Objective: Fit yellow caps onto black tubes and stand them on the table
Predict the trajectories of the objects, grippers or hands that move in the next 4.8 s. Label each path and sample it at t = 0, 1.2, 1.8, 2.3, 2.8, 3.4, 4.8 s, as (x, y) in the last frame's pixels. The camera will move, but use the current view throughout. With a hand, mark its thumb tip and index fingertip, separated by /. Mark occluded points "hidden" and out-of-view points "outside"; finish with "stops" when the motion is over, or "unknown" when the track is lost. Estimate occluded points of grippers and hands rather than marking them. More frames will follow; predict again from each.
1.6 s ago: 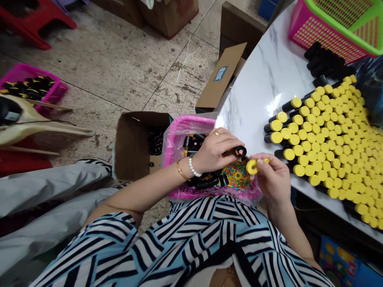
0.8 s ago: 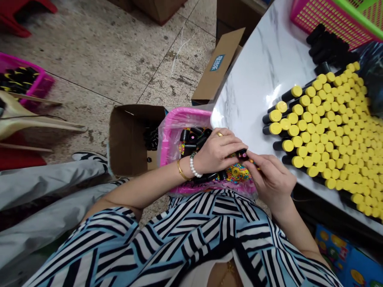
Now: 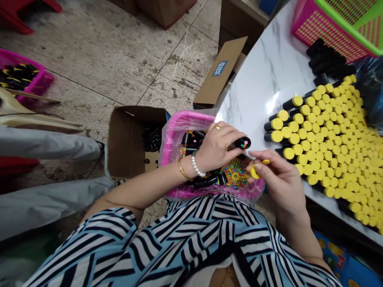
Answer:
black tube: (241, 143) (237, 145) (236, 148) (238, 142) (237, 142) (265, 118) hidden
yellow cap: (256, 171) (243, 142) (242, 145) (242, 140) (243, 140) (272, 115) hidden
left hand: (245, 148)/(246, 136) (245, 152)/(249, 143) (243, 156)/(248, 134) (245, 149)/(246, 144) (245, 149)/(248, 143) (262, 122)/(270, 119) (340, 89)/(331, 81)
right hand: (256, 166)/(252, 152) (246, 135)/(251, 140) (248, 140)/(248, 144) (241, 139)/(251, 139) (247, 136)/(249, 139) (275, 170)/(276, 164) (295, 133)/(311, 118)

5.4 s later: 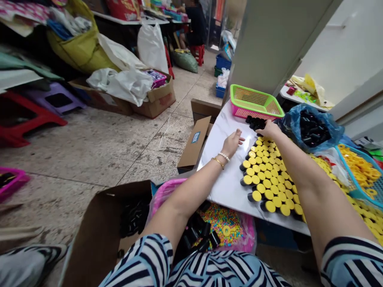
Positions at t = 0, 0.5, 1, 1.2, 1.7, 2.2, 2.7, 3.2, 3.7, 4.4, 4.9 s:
black tube: hidden hidden hidden hidden hidden hidden hidden (219, 220) (220, 205) (217, 216) (214, 224)
yellow cap: hidden hidden hidden hidden hidden hidden (231, 228) (235, 229) (233, 234) (238, 242) (238, 240)
left hand: (239, 128)/(243, 133) (241, 129)/(243, 136) (226, 137)/(234, 134) (220, 173)/(228, 166) (199, 220)/(191, 213) (197, 219)/(191, 214) (220, 217)/(218, 215) (220, 227)/(228, 218) (226, 218)/(229, 205) (219, 219)/(220, 220) (215, 230)/(219, 219)
right hand: (256, 130)/(267, 123) (250, 128)/(257, 120) (238, 141)/(246, 129) (220, 226)/(219, 215) (212, 219)/(217, 202) (236, 235)/(231, 227) (233, 231)/(230, 228) (237, 231)/(235, 221) (235, 237)/(233, 230) (239, 242)/(237, 236) (237, 240)/(236, 233)

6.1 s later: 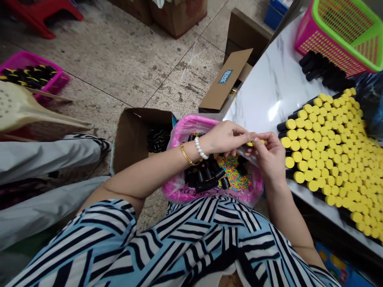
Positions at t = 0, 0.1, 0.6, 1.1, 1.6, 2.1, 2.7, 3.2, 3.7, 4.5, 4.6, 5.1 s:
black tube: (244, 139) (244, 139) (245, 139) (243, 136) (252, 133) (271, 131) stops
yellow cap: (251, 143) (251, 143) (251, 138) (250, 135) (259, 132) (279, 129) stops
black tube: hidden hidden hidden hidden hidden hidden hidden hidden hidden (246, 179) (250, 165) (243, 142)
yellow cap: hidden hidden hidden hidden hidden hidden hidden hidden hidden (258, 194) (263, 190) (251, 142)
left hand: (252, 139)/(253, 146) (255, 133)/(253, 145) (253, 148)/(257, 136) (252, 144)/(255, 138) (262, 142)/(267, 126) (274, 148)/(281, 133) (234, 177)/(245, 182) (239, 171)/(244, 170) (241, 181)/(240, 181) (248, 183)/(258, 176) (251, 171)/(260, 163) (247, 146)/(252, 138)
right hand: (253, 137)/(256, 138) (254, 136)/(257, 137) (267, 139)/(261, 136) (252, 132)/(256, 131) (269, 174)/(273, 163) (245, 181)/(247, 172) (256, 169)/(252, 158) (253, 161)/(252, 149) (252, 169)/(248, 162) (263, 192)/(260, 184) (266, 188)/(269, 177) (257, 138)/(261, 129)

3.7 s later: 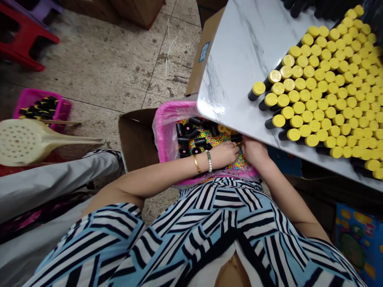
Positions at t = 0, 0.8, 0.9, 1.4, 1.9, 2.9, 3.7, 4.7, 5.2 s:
black tube: hidden (236, 151) (235, 135) (225, 114) (228, 119) (222, 117) (224, 115) (252, 110) (252, 110)
yellow cap: hidden (248, 161) (249, 155) (228, 110) (230, 111) (224, 111) (226, 109) (259, 104) (259, 104)
left hand: (236, 156)/(236, 156) (233, 152)/(242, 142) (232, 138)/(238, 127) (225, 114)/(228, 104) (226, 104)/(228, 105) (224, 119)/(229, 115) (225, 120)/(229, 115) (228, 145)/(229, 136) (227, 144)/(226, 144)
right hand: (245, 142)/(241, 136) (252, 158)/(247, 151) (251, 152)/(251, 140) (228, 100)/(231, 90) (224, 97)/(232, 105) (219, 107)/(229, 106) (218, 107)/(224, 103) (233, 144)/(231, 134) (243, 136)/(241, 127)

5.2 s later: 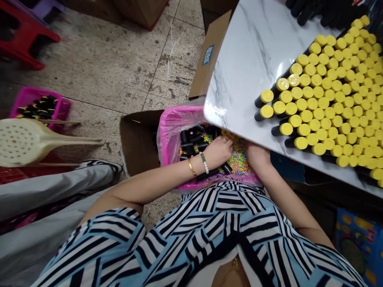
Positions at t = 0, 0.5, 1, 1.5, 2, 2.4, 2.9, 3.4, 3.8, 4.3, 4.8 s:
black tube: (235, 149) (233, 153) (233, 154) (232, 154) (229, 153) (230, 151) (231, 152) (235, 159) (238, 121) (233, 117) (236, 125)
yellow cap: hidden hidden hidden hidden hidden hidden (236, 153) (241, 159) (246, 120) (239, 115) (239, 116)
left hand: (232, 149)/(230, 149) (233, 157)/(239, 151) (231, 152)/(234, 150) (228, 155)/(236, 153) (228, 156)/(235, 151) (229, 155)/(234, 148) (230, 155)/(237, 148) (238, 162)/(245, 152) (235, 125)/(250, 120) (232, 121)/(245, 119) (239, 112)/(243, 123)
right hand: (248, 141)/(246, 132) (246, 137)/(244, 125) (243, 137)/(240, 125) (237, 143)/(233, 135) (243, 150)/(240, 145) (249, 154)/(246, 149) (238, 148)/(240, 149) (244, 152)/(247, 147) (249, 114)/(251, 107) (238, 110)/(245, 110) (244, 108)/(249, 114)

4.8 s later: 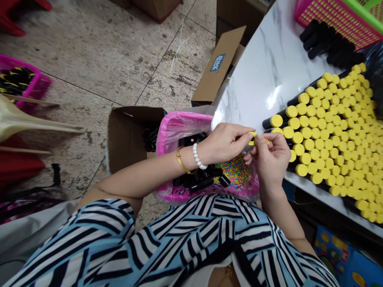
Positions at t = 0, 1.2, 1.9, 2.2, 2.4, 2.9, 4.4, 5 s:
black tube: (247, 147) (248, 144) (245, 141) (244, 141) (242, 140) hidden (247, 144) (246, 144)
left hand: (253, 136)/(253, 146) (262, 129)/(258, 144) (257, 132)/(253, 146) (239, 147)/(256, 142) (238, 145)/(254, 143) (254, 138)/(253, 144) (251, 148)/(271, 136) (251, 146)/(261, 140)
right hand: (259, 134)/(262, 139) (262, 135)/(260, 138) (250, 144)/(257, 132) (247, 144)/(254, 131) (246, 144)/(253, 131) (246, 145)/(252, 133) (261, 143)/(263, 140) (254, 138)/(257, 133)

